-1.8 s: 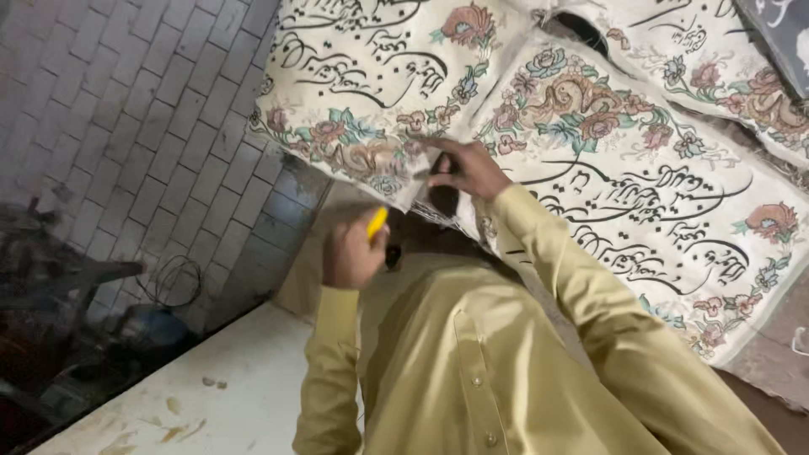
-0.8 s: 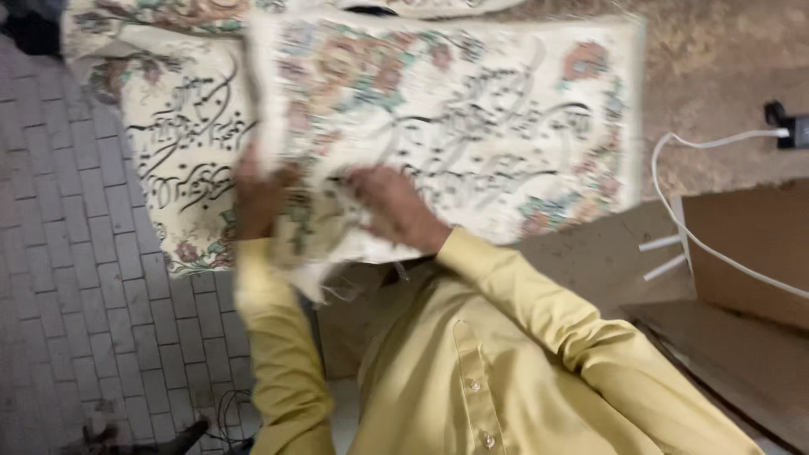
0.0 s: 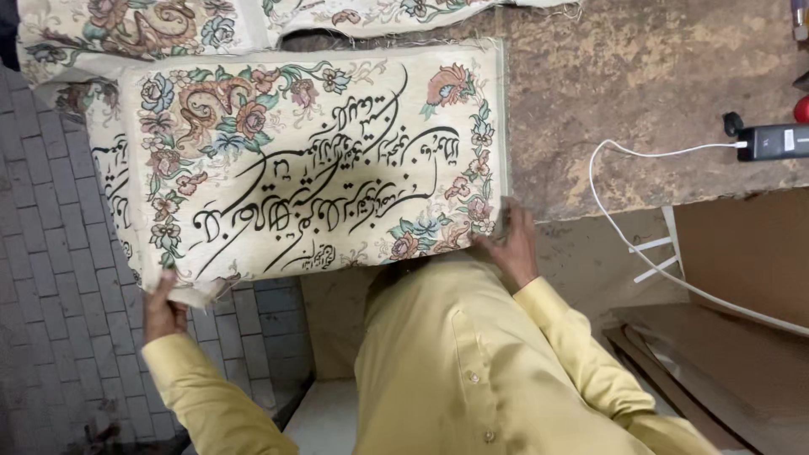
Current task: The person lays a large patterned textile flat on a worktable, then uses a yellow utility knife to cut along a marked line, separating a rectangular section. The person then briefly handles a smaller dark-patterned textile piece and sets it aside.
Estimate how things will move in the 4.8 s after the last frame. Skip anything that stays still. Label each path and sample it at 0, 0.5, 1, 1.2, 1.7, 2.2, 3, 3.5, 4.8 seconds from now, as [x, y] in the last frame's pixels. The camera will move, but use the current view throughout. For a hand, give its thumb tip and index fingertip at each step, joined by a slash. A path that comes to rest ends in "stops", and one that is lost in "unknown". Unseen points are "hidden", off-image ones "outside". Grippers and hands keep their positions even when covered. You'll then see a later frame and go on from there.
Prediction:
yellow utility knife: [241, 232] [241, 232] [241, 232] [241, 232] [241, 232] [241, 232] [241, 232] [241, 232] [278, 123]
rectangular floral calligraphy textile panel with grey back: [319, 164] [324, 162] [346, 185] [348, 185] [332, 136] [350, 125] [369, 133] [360, 130] [360, 130]
left hand: [171, 270]/[168, 260] [182, 278]/[168, 270] [173, 290]/[157, 264] [180, 295]/[162, 265] [123, 102]/[106, 92] [269, 134]/[243, 122] [206, 195]/[214, 191] [305, 256]/[305, 246] [297, 126]/[307, 109]
right hand: [477, 236]/[507, 203] [481, 239]/[510, 225] [550, 234]/[541, 235] [553, 239]/[558, 221] [552, 86]/[547, 76] [489, 99]/[513, 65] [388, 173]/[397, 131] [344, 101]/[347, 89] [332, 114]/[331, 92]

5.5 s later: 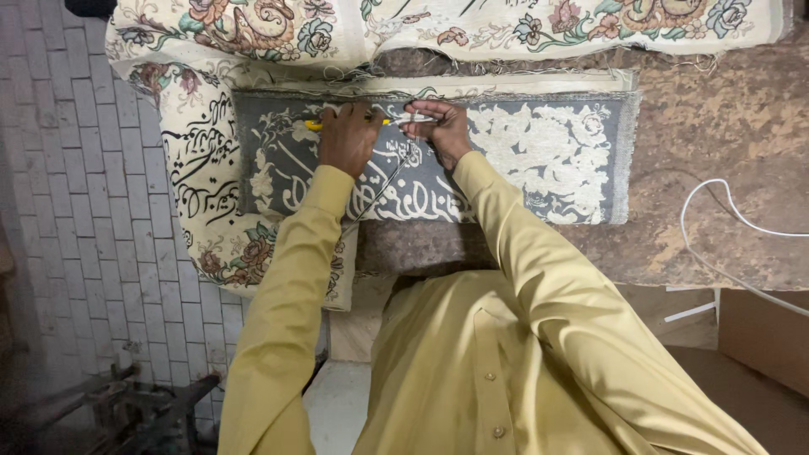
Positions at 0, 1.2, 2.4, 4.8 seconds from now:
yellow utility knife: [359, 123] [228, 202] [227, 210] [227, 210]
rectangular floral calligraphy textile panel with grey back: [436, 152] [430, 146] [525, 148] outside
left hand: [379, 124]/[382, 113] [248, 182]/[230, 181] [448, 212]/[463, 184] outside
right hand: [406, 120]/[408, 95] [374, 282]/[359, 265] [597, 165]/[627, 124] outside

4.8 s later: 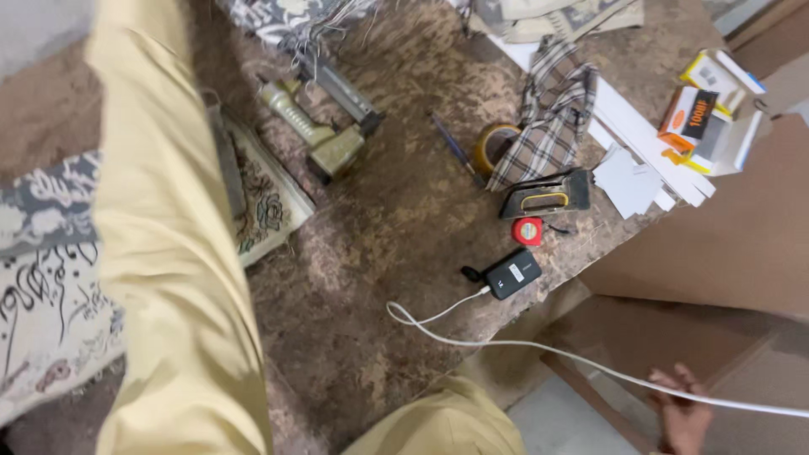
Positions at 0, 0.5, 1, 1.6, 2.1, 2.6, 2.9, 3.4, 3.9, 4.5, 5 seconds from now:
rectangular floral calligraphy textile panel with grey back: [63, 202] [168, 227] [168, 227] [168, 227] [168, 227] hidden hidden hidden hidden hidden hidden
black power bank with white cable: [512, 273] [512, 273] [512, 273] [503, 275] [370, 229] [233, 362] [148, 444] outside outside outside outside
left hand: outside [274, 372]/[266, 375] outside outside outside outside outside outside outside outside outside
right hand: [654, 373]/[665, 361] [454, 360]/[447, 346] [452, 376]/[447, 364] [532, 241]/[503, 207] [384, 172]/[359, 139] [209, 263]/[162, 251] [152, 339]/[96, 344] [72, 414]/[9, 439] [70, 408]/[7, 406] outside outside

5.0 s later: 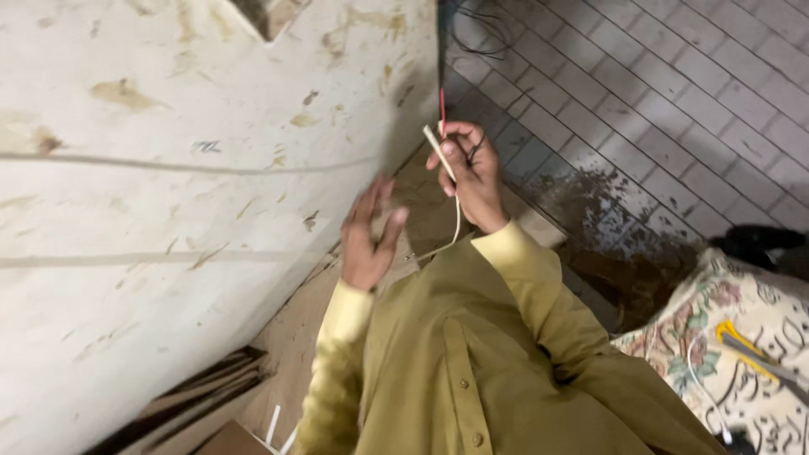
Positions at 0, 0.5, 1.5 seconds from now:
white electrical wire with red and black ends: [455, 209] [432, 150] [358, 84]
left hand: [403, 219]/[385, 183] [383, 92]/[385, 85] outside
right hand: [450, 144]/[446, 132] [432, 93]/[424, 90] outside

